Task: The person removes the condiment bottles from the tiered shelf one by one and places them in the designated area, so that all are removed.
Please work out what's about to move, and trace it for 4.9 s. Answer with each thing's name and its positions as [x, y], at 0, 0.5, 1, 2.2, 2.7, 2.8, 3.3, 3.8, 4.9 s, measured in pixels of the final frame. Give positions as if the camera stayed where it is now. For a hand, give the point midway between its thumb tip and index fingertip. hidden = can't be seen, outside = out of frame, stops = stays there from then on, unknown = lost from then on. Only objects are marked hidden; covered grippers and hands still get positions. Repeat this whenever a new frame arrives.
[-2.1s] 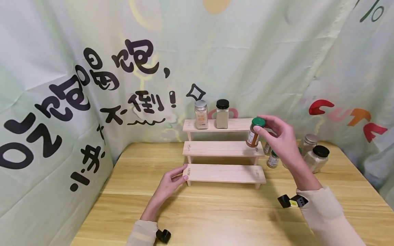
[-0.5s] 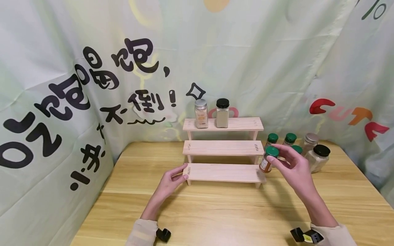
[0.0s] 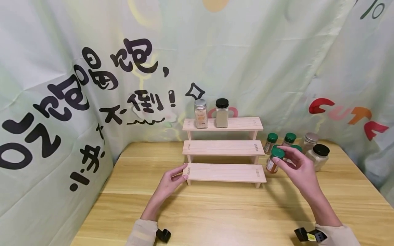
small green-capped bottle of red spice: [275, 161] [277, 165] [277, 170] stops
right hand: [280, 154] [283, 159] [284, 163] [292, 158] [289, 155] [287, 155] [279, 156] [270, 157] [247, 130]

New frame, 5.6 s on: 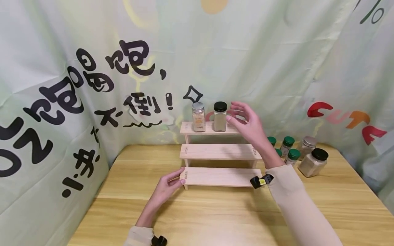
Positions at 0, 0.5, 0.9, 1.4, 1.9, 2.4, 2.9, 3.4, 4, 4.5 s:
black-lidded square jar of pale powder: [220, 117] [220, 117] [220, 117] [220, 116] [230, 120] [245, 133] [259, 151] [273, 162] [295, 163] [306, 163]
right hand: [233, 110] [224, 105] [223, 107] [223, 106] [234, 108] [249, 123] [266, 141] [284, 154] [306, 155] [317, 155]

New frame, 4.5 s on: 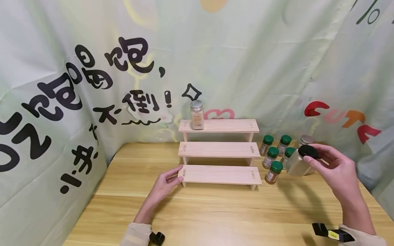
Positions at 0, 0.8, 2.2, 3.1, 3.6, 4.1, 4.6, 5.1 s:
black-lidded square jar of pale powder: [302, 161] [298, 170] [297, 174] stops
right hand: [313, 153] [306, 164] [310, 155] [269, 130] [251, 122] [229, 114] [206, 107] [199, 105]

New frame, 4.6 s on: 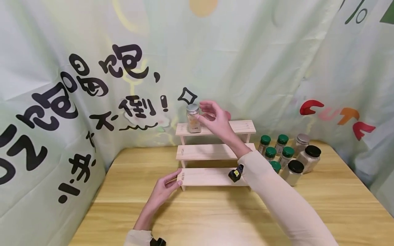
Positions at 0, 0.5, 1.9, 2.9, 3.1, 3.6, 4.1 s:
silver-lidded square jar with orange label: [193, 119] [193, 118] [204, 126] [218, 137] [222, 140] [234, 145] [251, 152]
right hand: [202, 110] [195, 108] [203, 114] [219, 125] [224, 128] [237, 134] [256, 142]

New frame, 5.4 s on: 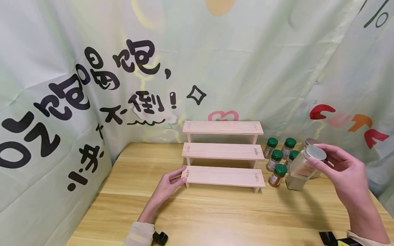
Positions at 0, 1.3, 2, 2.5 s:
silver-lidded square jar with orange label: [307, 163] [334, 170] [329, 176] [323, 182]
right hand: [318, 154] [345, 161] [340, 167] [333, 174]

